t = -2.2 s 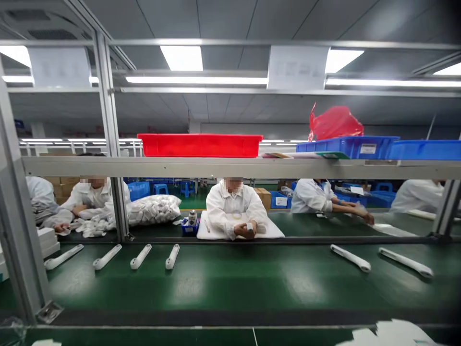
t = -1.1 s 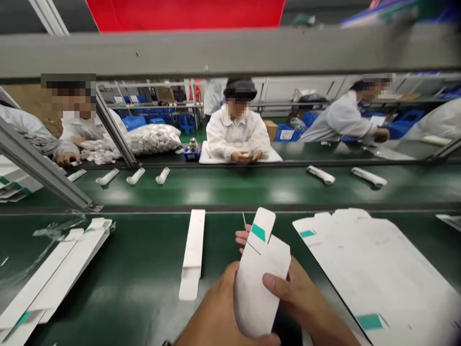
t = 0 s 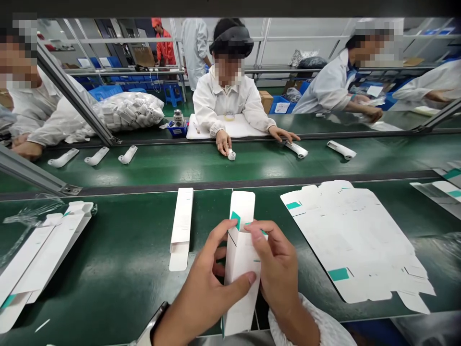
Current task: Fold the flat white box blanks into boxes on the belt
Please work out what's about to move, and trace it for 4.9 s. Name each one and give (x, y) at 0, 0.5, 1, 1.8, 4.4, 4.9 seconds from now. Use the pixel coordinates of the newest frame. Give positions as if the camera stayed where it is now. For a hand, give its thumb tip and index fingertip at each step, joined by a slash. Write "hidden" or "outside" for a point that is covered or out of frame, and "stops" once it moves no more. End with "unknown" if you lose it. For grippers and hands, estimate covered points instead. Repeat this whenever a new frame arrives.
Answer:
white carton with teal flaps: (242, 269) (247, 262) (242, 284) (228, 285) (209, 202) (209, 202)
left hand: (251, 271)/(234, 223) (248, 272)/(251, 233) (242, 281)/(244, 250) (236, 278)/(224, 227) unknown
right hand: (253, 226)/(247, 235) (252, 228)/(250, 210) (269, 231)/(244, 230) (243, 234)/(236, 229) unknown

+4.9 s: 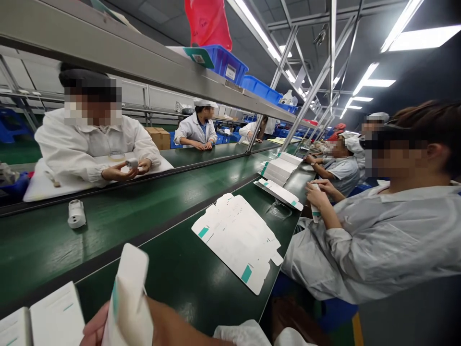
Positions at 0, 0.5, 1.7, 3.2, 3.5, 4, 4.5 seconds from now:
white carton with teal flaps: hidden outside outside (67, 345) stops
white carton with teal flaps: hidden hidden hidden hidden (238, 237) (158, 313) outside

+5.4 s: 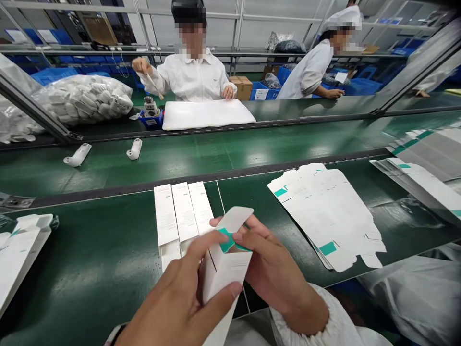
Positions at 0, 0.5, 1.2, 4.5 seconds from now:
white carton with teal flaps: (223, 279) (221, 288) (222, 282) (207, 199)
left hand: (231, 280)/(226, 237) (234, 264)/(198, 217) (233, 253)/(211, 220) (270, 299)/(228, 219)
right hand: (231, 230)/(222, 216) (228, 235)/(228, 225) (230, 228)/(219, 220) unknown

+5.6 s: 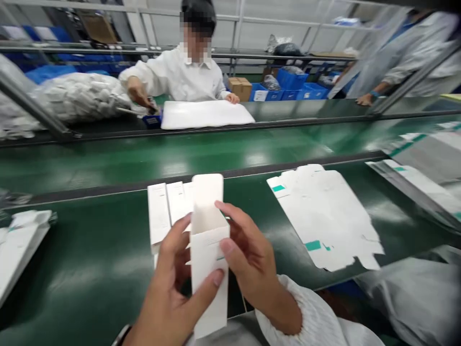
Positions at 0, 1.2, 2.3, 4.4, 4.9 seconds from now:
white carton with teal flaps: (210, 264) (185, 295) (206, 250) (225, 205) (225, 205)
left hand: (213, 261)/(177, 218) (203, 276)/(174, 234) (185, 241)/(172, 212) (179, 221)/(174, 199) (188, 229)/(177, 199)
right hand: (216, 243)/(214, 210) (201, 243)/(199, 228) (232, 209)/(234, 198) (169, 265)/(166, 271) (158, 297)/(158, 307)

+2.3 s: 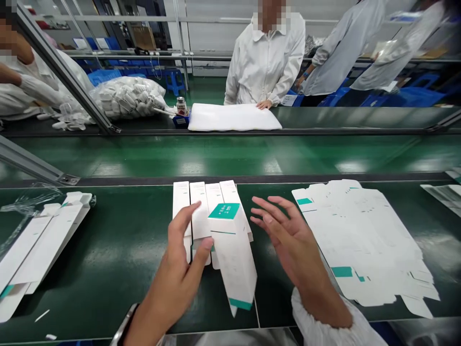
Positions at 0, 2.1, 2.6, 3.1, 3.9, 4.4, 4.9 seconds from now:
white carton with teal flaps: (233, 255) (251, 210) stops
white carton with teal flaps: hidden hidden hidden hidden (374, 234) (314, 242) (230, 253)
left hand: (208, 240)/(199, 210) (202, 219)/(199, 197) (211, 229)/(203, 198) unknown
right hand: (258, 217)/(260, 205) (193, 261)/(190, 266) (183, 289)/(182, 299) (195, 282)/(194, 288) (349, 227)/(367, 225) unknown

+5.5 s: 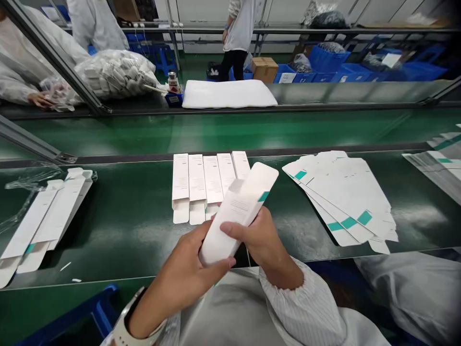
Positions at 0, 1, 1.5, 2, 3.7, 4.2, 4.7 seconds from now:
white carton with teal flaps: (234, 219) (233, 230) (216, 233) (216, 229) (260, 176) stops
white carton with teal flaps: hidden hidden hidden hidden (326, 177) (296, 180) (245, 186)
left hand: (234, 252)/(224, 225) (234, 232)/(225, 208) (216, 224)/(190, 197) (221, 222)/(197, 192) (173, 185)/(171, 179) (165, 192)/(167, 183) (244, 233)/(214, 175)
right hand: (217, 232)/(220, 208) (238, 202)/(235, 203) (223, 210)/(218, 198) (227, 195)/(218, 187) (300, 176)/(308, 177) unknown

